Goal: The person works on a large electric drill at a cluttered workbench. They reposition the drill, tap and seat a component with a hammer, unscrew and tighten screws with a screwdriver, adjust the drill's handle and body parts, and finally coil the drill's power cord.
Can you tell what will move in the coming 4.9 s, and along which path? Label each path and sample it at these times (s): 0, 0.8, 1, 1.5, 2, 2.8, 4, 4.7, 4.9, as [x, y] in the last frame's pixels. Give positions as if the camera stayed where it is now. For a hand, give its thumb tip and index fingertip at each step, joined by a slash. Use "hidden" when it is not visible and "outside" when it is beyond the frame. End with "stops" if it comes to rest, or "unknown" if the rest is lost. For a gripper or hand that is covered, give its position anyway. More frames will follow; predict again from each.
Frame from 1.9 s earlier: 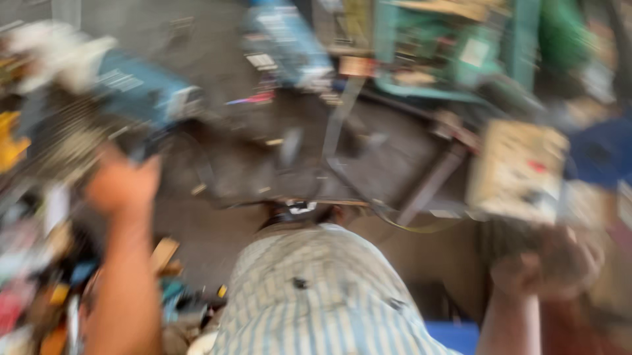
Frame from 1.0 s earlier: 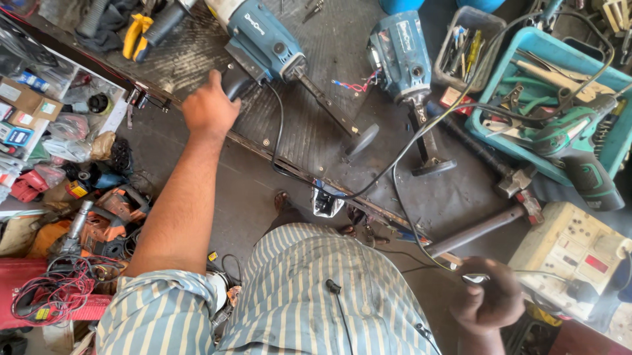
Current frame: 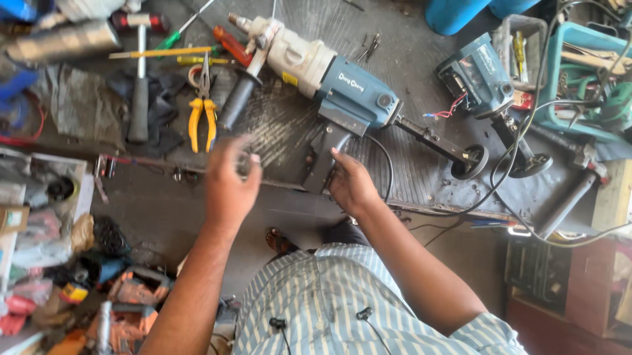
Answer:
large blue and grey electric drill: [346, 89] [341, 89] [342, 90] [343, 90] [342, 90] [340, 90] [330, 176] [334, 147] [348, 137]
left hand: [257, 158]/[249, 137] [257, 101]/[251, 103] [257, 106]/[248, 105] [258, 105]/[248, 103] [258, 108]/[247, 106] [256, 111]/[245, 107] [269, 121]/[265, 111] [267, 118]/[262, 118] [265, 140]/[257, 140]
right hand: [334, 150]/[320, 149] [327, 133]/[323, 142] [327, 135]/[323, 144] [324, 135]/[324, 147] [324, 135]/[324, 147] [320, 135]/[323, 146] [318, 181]/[326, 171] [318, 189]/[320, 185] [328, 187]/[330, 189]

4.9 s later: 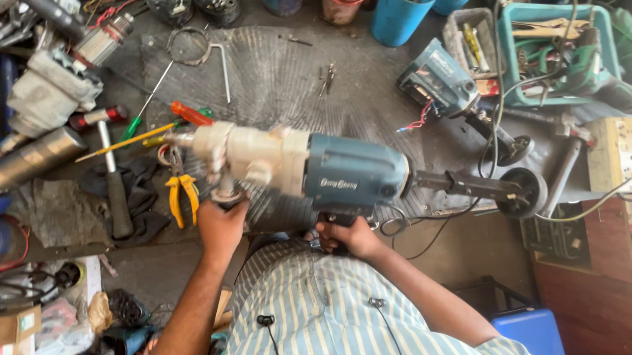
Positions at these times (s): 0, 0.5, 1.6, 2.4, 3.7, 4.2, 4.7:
large blue and grey electric drill: [328, 170] [323, 147] [324, 142] [311, 140] stops
black power cord with plug: [493, 163] [493, 163] [493, 163] [493, 163] [521, 214] [541, 208] [564, 202]
left hand: [246, 195]/[239, 197] [249, 181]/[241, 189] [250, 183]/[241, 187] [326, 235]/[320, 226] outside unknown
right hand: [321, 226]/[324, 227] [315, 209]/[308, 204] [313, 235]/[336, 210] [529, 241]/[544, 236] [600, 183]/outside [603, 181]/outside [613, 177]/outside

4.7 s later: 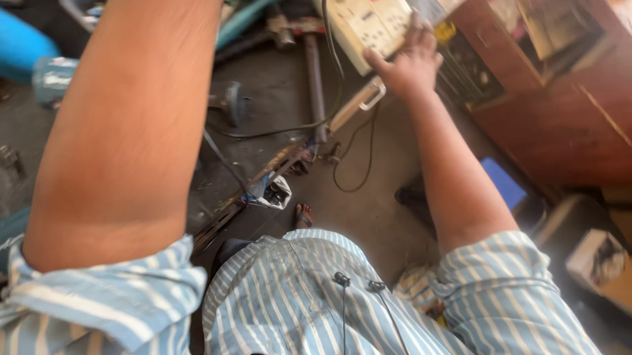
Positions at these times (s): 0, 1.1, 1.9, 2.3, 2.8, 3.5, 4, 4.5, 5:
large blue and grey electric drill: [40, 234] [40, 234] [55, 222] [57, 224] [61, 225] [7, 225] [15, 228] stops
black power cord with plug: [331, 110] [215, 122] stops
left hand: [277, 25]/[277, 11] [69, 335]/[77, 313] [64, 264]/[90, 252] [61, 259]/[82, 248] [64, 258]/[85, 247] outside [14, 253]/outside [14, 243]/outside [24, 251]/outside
right hand: [360, 51]/outside [193, 262]/[186, 247] [95, 237]/[112, 235] [101, 237]/[116, 237] [109, 234]/[122, 240] [49, 271]/[45, 249] [65, 243]/[22, 213] [69, 241]/[33, 211] [63, 247]/[30, 220]

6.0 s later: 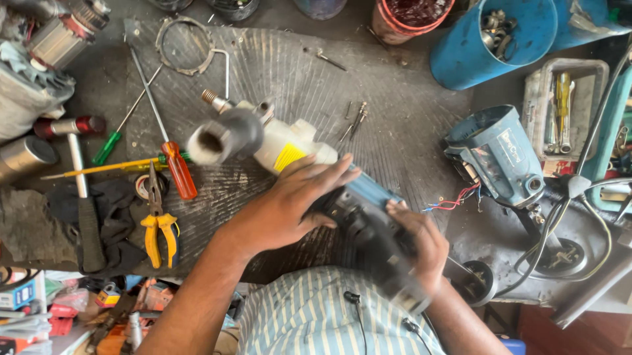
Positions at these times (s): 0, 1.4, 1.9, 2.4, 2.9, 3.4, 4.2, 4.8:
large blue and grey electric drill: [346, 192] [369, 221] [363, 238] [356, 248] [363, 238] [360, 239] [363, 245] [357, 247]
red-headed hammer with black grip: [83, 192] [83, 192] [65, 181] [6, 270] [277, 290] [301, 279] [288, 294] [303, 280]
left hand: [338, 230]/[350, 155] [147, 221]/[135, 211] [74, 211]/[58, 195] outside [259, 323]/[261, 288] [282, 309]/[285, 275] [280, 317]/[282, 292] [278, 316]/[285, 285]
right hand: [373, 238]/[395, 212] [389, 241]/[426, 210] [366, 255]/[412, 237] [350, 263]/[433, 249] [378, 257]/[424, 242] [380, 261]/[422, 245] [376, 262]/[433, 241] [370, 265]/[427, 248]

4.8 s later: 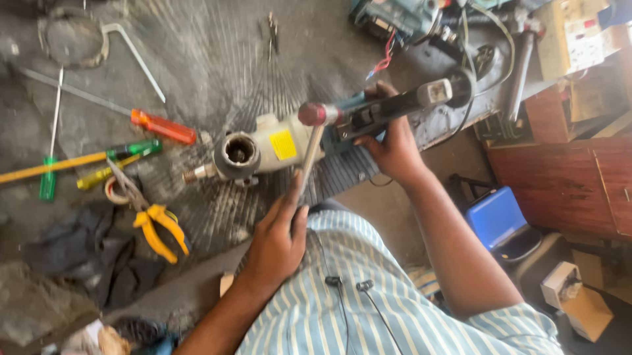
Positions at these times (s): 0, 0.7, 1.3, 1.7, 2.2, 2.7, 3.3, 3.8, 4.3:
large blue and grey electric drill: [334, 130] [331, 125] [322, 138] [319, 133] [346, 123] [410, 121] [399, 122] [399, 120] [391, 125]
red-headed hammer with black grip: [306, 170] [288, 227] [13, 214] [29, 228] stops
long screwdriver with orange handle: [141, 119] [141, 119] [141, 119] [141, 119] outside [470, 71] [482, 81] [480, 73] [508, 73]
left hand: [304, 213]/[293, 176] [281, 246]/[265, 215] [30, 244]/outside [129, 152]/[133, 129] [123, 53]/[108, 36] [473, 110]/[557, 69] [478, 89]/[549, 40] [471, 82]/[553, 25] [478, 106]/[582, 35]
right hand: [352, 141]/[383, 86] [363, 145]/[413, 90] [441, 146]/[444, 109] [433, 96]/[425, 95] [440, 85]/[412, 81] [422, 80]/[402, 72] [420, 74]/[399, 68] [422, 71]/[395, 55] [415, 81]/[391, 73]

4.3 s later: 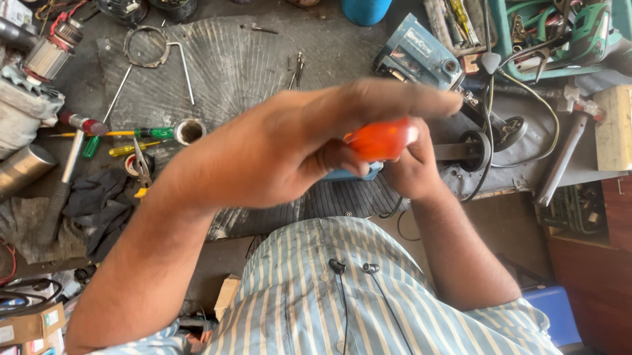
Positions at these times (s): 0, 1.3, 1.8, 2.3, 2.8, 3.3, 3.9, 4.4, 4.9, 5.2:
large blue and grey electric drill: [351, 172] [320, 131] [316, 153] [316, 166] [315, 165] [317, 168] [313, 169] [313, 173] [320, 164] [326, 163]
long screwdriver with orange handle: [377, 140] [468, 29] [419, 111] [382, 142] [359, 196] [347, 203] [309, 255] [291, 208] [339, 169] [330, 147]
left hand: [369, 166]/[422, 118] [333, 119]/[309, 101] [329, 164]/[323, 126] [324, 181]/[324, 168] [323, 185]/[322, 173] [321, 188]/[323, 173] [325, 187]/[324, 172] [324, 189]/[321, 173] [323, 179]/[322, 163] [322, 178]/[322, 164]
right hand: [377, 136]/[364, 124] outside [558, 103]/[430, 84] [481, 144]/[394, 115] [452, 230]/[387, 169] [420, 238]/[399, 213] [371, 280]/[351, 299] [350, 204]/[335, 232] [386, 186]/[349, 196] [352, 138]/[323, 178]

